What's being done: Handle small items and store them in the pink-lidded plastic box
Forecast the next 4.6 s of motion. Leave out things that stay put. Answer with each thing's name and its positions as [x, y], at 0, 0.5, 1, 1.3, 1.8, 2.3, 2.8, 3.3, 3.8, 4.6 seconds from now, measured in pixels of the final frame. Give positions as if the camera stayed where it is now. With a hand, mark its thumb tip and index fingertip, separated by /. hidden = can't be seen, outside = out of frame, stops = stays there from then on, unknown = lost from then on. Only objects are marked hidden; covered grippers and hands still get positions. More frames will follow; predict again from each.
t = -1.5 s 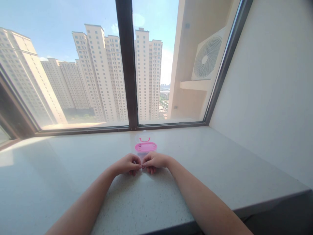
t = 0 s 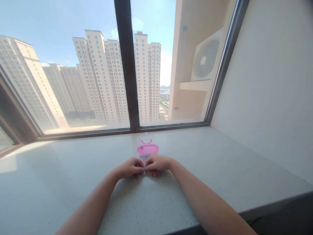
thin sewing needle: [145, 170] [145, 170] [145, 171] [145, 171] [145, 169] [144, 169] [144, 170] [143, 169] [142, 168] [140, 159]
left hand: [146, 170]/[144, 172] [146, 171]/[144, 172] [145, 173]/[143, 174] [146, 172]/[142, 174] [146, 170]/[144, 172] [144, 170]/[143, 173] [144, 170]/[142, 176] [144, 169]/[143, 174] [144, 168]/[143, 173] [142, 159]/[142, 164]
right hand: [145, 171]/[147, 172] [147, 172]/[147, 173] [147, 174]/[144, 173] [146, 172]/[145, 172] [146, 171]/[145, 171] [145, 172]/[147, 172] [145, 173]/[148, 172] [144, 171]/[147, 172] [144, 170]/[148, 171] [140, 164]/[139, 158]

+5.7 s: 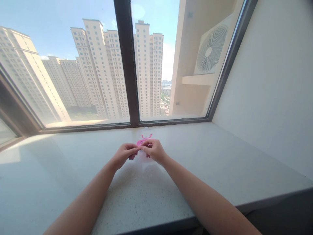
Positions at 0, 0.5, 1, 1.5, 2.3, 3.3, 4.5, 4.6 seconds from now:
thin sewing needle: [140, 148] [153, 141] [154, 142] [154, 143] hidden hidden hidden hidden
left hand: [140, 148]/[140, 151] [134, 143]/[134, 143] [133, 144]/[133, 141] [133, 144]/[133, 141] [134, 144]/[133, 142] [145, 149]/[136, 136] [144, 151]/[143, 140] [144, 151]/[143, 140]
right hand: [141, 146]/[142, 147] [157, 143]/[156, 144] stops

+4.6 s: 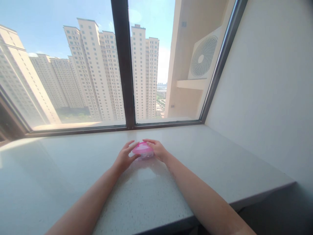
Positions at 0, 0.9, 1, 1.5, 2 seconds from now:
left hand: [140, 155]/[139, 143] [140, 154]/[141, 145] [140, 154]/[141, 145] [140, 154]/[141, 144] [137, 153]/[134, 138]
right hand: [146, 143]/[143, 141] [144, 158]/[142, 142] [143, 158]/[141, 143] [143, 157]/[140, 143] [149, 153]/[145, 139]

